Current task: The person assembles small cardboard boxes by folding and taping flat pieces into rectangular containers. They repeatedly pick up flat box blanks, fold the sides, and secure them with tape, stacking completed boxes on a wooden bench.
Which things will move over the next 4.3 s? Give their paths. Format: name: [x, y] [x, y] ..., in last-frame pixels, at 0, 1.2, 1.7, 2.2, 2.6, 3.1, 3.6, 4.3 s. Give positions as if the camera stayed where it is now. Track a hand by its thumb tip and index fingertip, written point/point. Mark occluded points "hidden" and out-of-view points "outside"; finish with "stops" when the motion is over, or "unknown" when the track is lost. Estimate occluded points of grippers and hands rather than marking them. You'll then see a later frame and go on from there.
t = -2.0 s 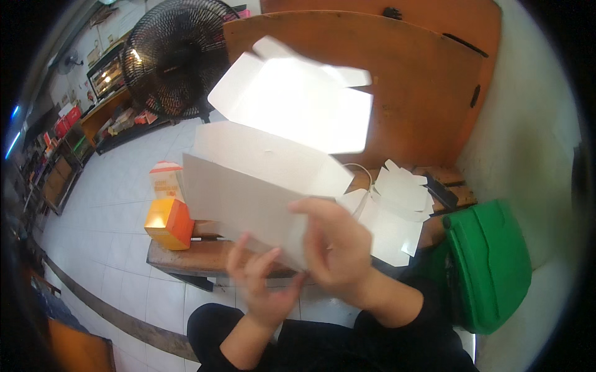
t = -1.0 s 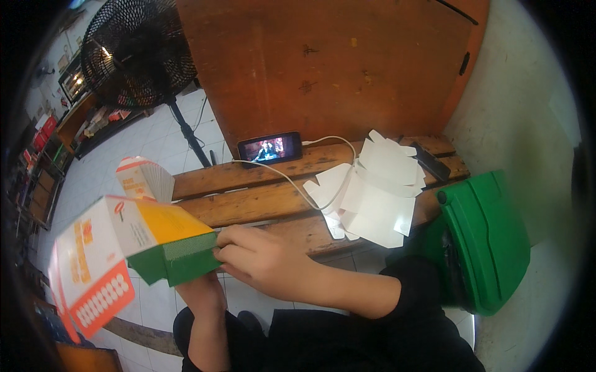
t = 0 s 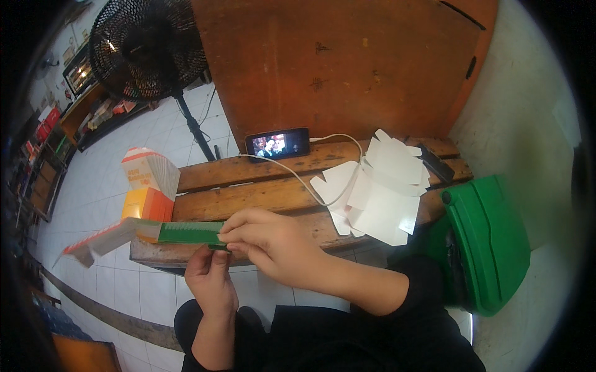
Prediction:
printed cardboard food box: [154, 232] [192, 229] [173, 256] [169, 251] [180, 247] [198, 284] [179, 278] [199, 228]
left hand: [219, 248]/[216, 241] [215, 246]/[212, 228] [220, 249]/[207, 231] [208, 251]/[196, 234] [164, 238]/[176, 229] [194, 252]/[177, 237] [196, 247]/[180, 228] [253, 266]/[223, 232]
right hand: [233, 249]/[226, 241] [239, 248]/[233, 237] [237, 252]/[225, 240] [233, 254]/[240, 250] [234, 270]/[244, 264] [232, 264]/[230, 251] [228, 268]/[222, 253] [226, 266]/[211, 241]

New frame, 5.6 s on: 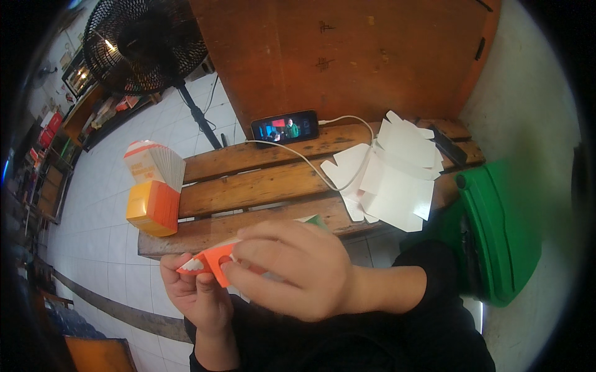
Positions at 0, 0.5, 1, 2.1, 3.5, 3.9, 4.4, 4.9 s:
printed cardboard food box: [219, 258] [208, 266] [206, 245] [184, 187] [152, 232] [151, 224] [156, 242] [179, 214]
left hand: [205, 278]/[181, 260] [206, 272]/[185, 263] [211, 263]/[181, 245] [167, 264]/[156, 235] [205, 248]/[201, 240] [225, 264]/[220, 253] [210, 261]/[193, 234] [185, 257]/[159, 227]
right hand: [244, 286]/[232, 271] [235, 293]/[225, 276] [230, 266]/[226, 248] [229, 264]/[213, 233] [233, 274]/[234, 262] [243, 263]/[247, 249] [232, 261]/[232, 249] [233, 285]/[226, 268]

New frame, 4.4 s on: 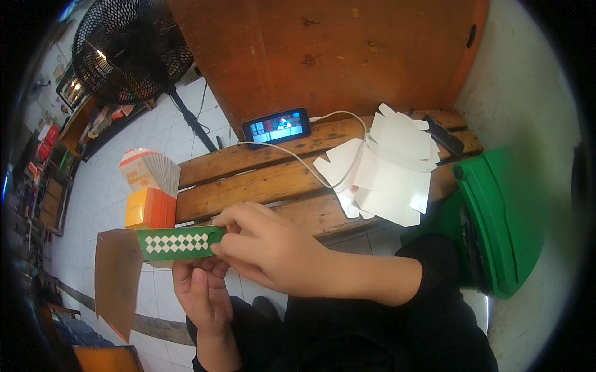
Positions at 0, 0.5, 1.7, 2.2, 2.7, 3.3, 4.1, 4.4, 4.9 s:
printed cardboard food box: [149, 249] [171, 220] [182, 241] [183, 248] [180, 258] [199, 231] [208, 250] [205, 250] [210, 248]
left hand: [203, 265]/[186, 239] [179, 262]/[154, 234] [203, 251]/[197, 233] [216, 264]/[198, 238] [212, 261]/[196, 239] [172, 271]/[193, 233] [209, 265]/[185, 255] [215, 273]/[188, 259] [217, 266]/[196, 251]
right hand: [223, 264]/[223, 252] [228, 288]/[219, 271] [230, 260]/[229, 250] [228, 270]/[227, 261] [223, 275]/[224, 262] [230, 256]/[228, 245] [233, 265]/[228, 251] [227, 269]/[226, 257] [225, 266]/[231, 254]

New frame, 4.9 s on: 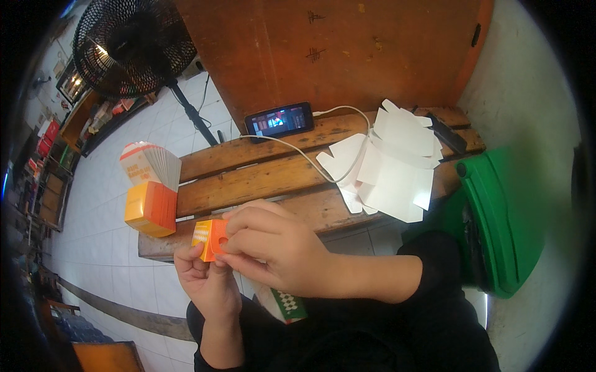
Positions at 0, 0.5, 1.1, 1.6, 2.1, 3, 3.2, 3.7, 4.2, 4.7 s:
printed cardboard food box: [212, 242] [204, 232] [221, 244] [187, 217] [118, 183] [144, 195] stops
printed cardboard food box: [400, 163] [400, 163] [400, 163] [400, 163] [400, 163] [400, 163] [400, 163] [421, 153] [297, 70] [167, 184]
left hand: [219, 260]/[197, 245] [201, 260]/[180, 237] [194, 278]/[168, 222] [129, 264]/[127, 219] [137, 209]/[108, 208] [162, 218]/[142, 211] [181, 217]/[159, 207] [281, 236]/[280, 219] [265, 258]/[246, 240] [232, 241]/[231, 224]
right hand: [227, 261]/[234, 248] [223, 265]/[217, 248] [225, 260]/[227, 217] [247, 224]/[256, 194] [116, 137]/[98, 132] [261, 161]/[251, 135] [406, 171]/[425, 141] [435, 156]/[449, 127] [282, 242]/[361, 141] [252, 256]/[252, 244]

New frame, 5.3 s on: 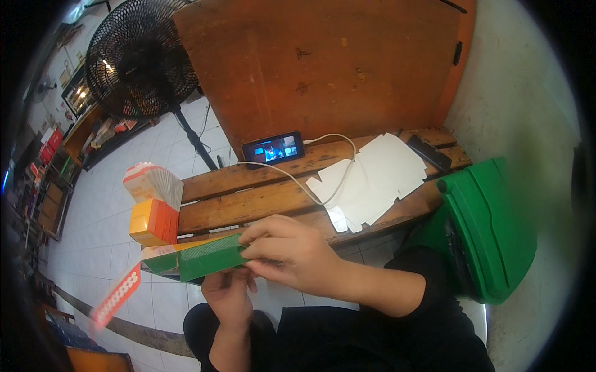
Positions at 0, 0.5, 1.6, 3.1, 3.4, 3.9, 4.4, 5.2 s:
printed cardboard food box: [172, 262] [178, 255] [216, 304] [217, 243] [242, 248] [234, 264] [217, 285] [204, 228]
left hand: [242, 267]/[239, 255] [231, 262]/[223, 241] [229, 275]/[209, 263] [268, 284]/[228, 248] [191, 285]/[193, 257] [214, 300]/[185, 294] [218, 296]/[183, 285] [181, 280]/[166, 250]
right hand: [253, 266]/[248, 255] [251, 269]/[246, 257] [249, 283]/[246, 272] [246, 268]/[231, 246] [254, 274]/[237, 262] [251, 307]/[239, 294] [243, 304]/[233, 289] [246, 286]/[229, 257]

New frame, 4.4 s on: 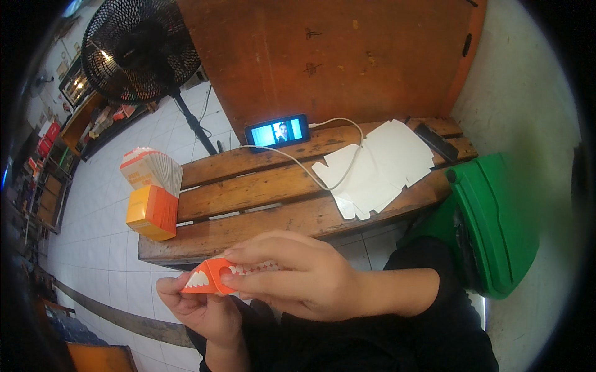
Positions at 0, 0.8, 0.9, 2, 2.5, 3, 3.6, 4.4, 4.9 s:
printed cardboard food box: [219, 276] [205, 215] [183, 204] [174, 251] [179, 251] [175, 220] [199, 222] [211, 242] [215, 258]
left hand: [221, 289]/[183, 278] [180, 273]/[164, 239] [199, 274]/[179, 246] [244, 270]/[236, 258] [233, 267]/[219, 246] [240, 261]/[216, 237] [203, 262]/[187, 243] [234, 260]/[223, 240] [242, 277]/[232, 248]
right hand: [249, 298]/[239, 283] [251, 277]/[233, 247] [249, 281]/[232, 240] [263, 274]/[268, 264] [254, 269]/[259, 262] [252, 275]/[244, 254] [243, 295]/[234, 252] [258, 266]/[253, 252] [252, 275]/[254, 266]

